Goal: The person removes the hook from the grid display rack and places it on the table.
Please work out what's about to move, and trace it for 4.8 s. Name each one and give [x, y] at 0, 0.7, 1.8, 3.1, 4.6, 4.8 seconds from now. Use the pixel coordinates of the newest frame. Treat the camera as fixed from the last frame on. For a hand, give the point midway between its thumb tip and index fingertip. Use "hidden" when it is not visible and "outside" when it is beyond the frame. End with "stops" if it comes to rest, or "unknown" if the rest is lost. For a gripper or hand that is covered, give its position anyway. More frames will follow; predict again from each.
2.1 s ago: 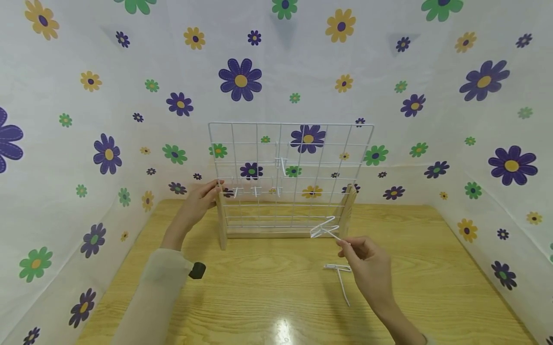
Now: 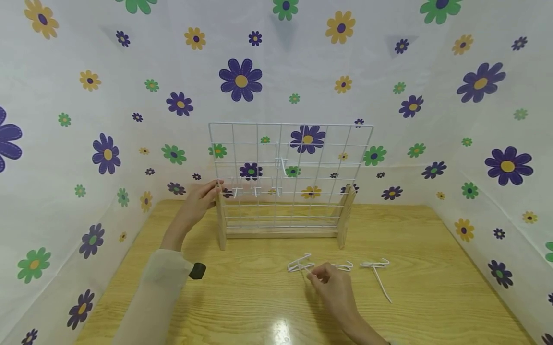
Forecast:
right hand: [311, 273] [304, 288] [303, 294] [306, 235] [286, 171] [287, 170]

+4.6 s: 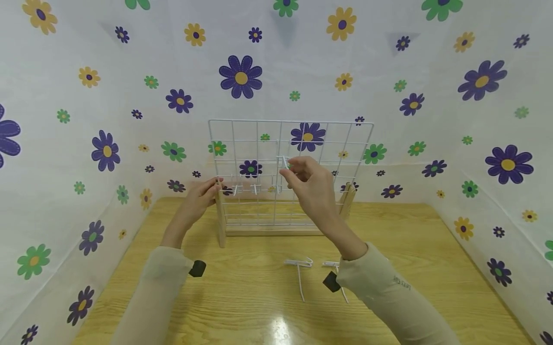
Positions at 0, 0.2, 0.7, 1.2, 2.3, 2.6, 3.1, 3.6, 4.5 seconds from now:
long white wire hook: [284, 161] [285, 161] [285, 155] [290, 151] [297, 175] [303, 191] [308, 216] [305, 232] [282, 254]
right hand: [286, 169] [287, 168] [299, 162] [305, 160] [319, 188] [322, 203] [324, 227] [319, 242] [294, 262]

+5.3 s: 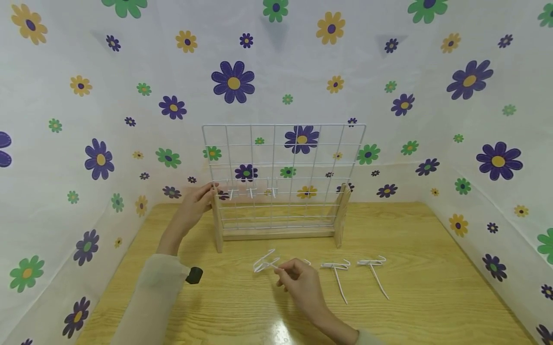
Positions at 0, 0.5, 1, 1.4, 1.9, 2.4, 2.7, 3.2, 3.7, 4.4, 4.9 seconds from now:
long white wire hook: [268, 264] [265, 270] [263, 273] [261, 273] stops
right hand: [278, 269] [274, 275] [267, 287] [266, 294] [265, 303] [266, 305] [269, 300] [276, 266] [283, 228] [279, 203] [275, 199]

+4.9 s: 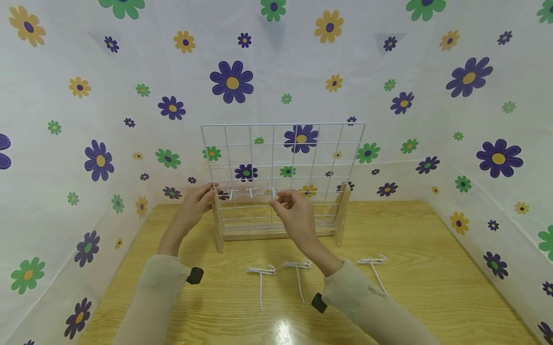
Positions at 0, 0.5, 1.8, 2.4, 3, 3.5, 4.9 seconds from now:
short white wire hook: [273, 193] [273, 193] [276, 186] [285, 185] [304, 191] [324, 203] [373, 253]
right hand: [275, 198] [275, 196] [282, 188] [291, 188] [310, 197] [332, 208] [379, 258]

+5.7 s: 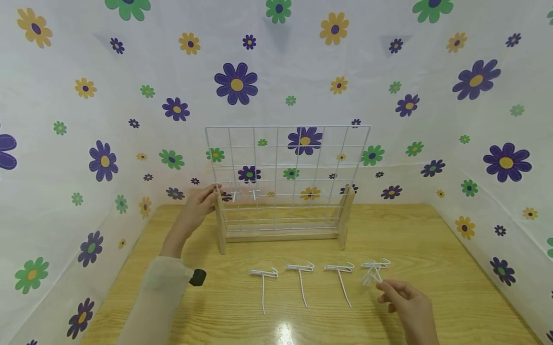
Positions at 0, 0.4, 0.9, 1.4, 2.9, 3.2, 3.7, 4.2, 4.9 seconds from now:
short white wire hook: [372, 275] [371, 282] [370, 287] [369, 291] [371, 298] stops
right hand: [376, 279] [376, 284] [373, 289] [375, 293] [375, 311] [375, 312] [374, 308] [365, 286] [333, 246]

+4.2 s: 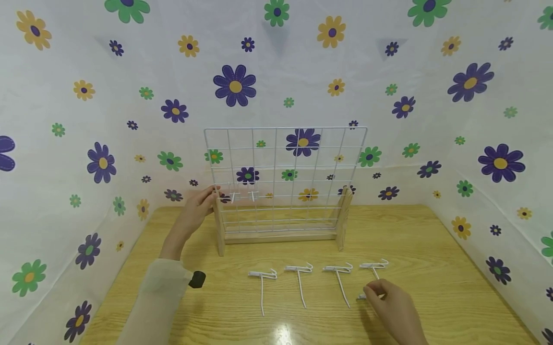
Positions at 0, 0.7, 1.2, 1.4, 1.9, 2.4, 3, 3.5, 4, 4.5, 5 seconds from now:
short white wire hook: [253, 196] [253, 196] [253, 196] [253, 196] [253, 196] [253, 196] [253, 196] [253, 196] [254, 192] [257, 185] [270, 192]
right hand: [363, 286] [332, 246] [309, 227] [301, 223] [280, 208] [266, 202] [255, 201] [254, 198] [259, 195] [264, 192] [277, 198]

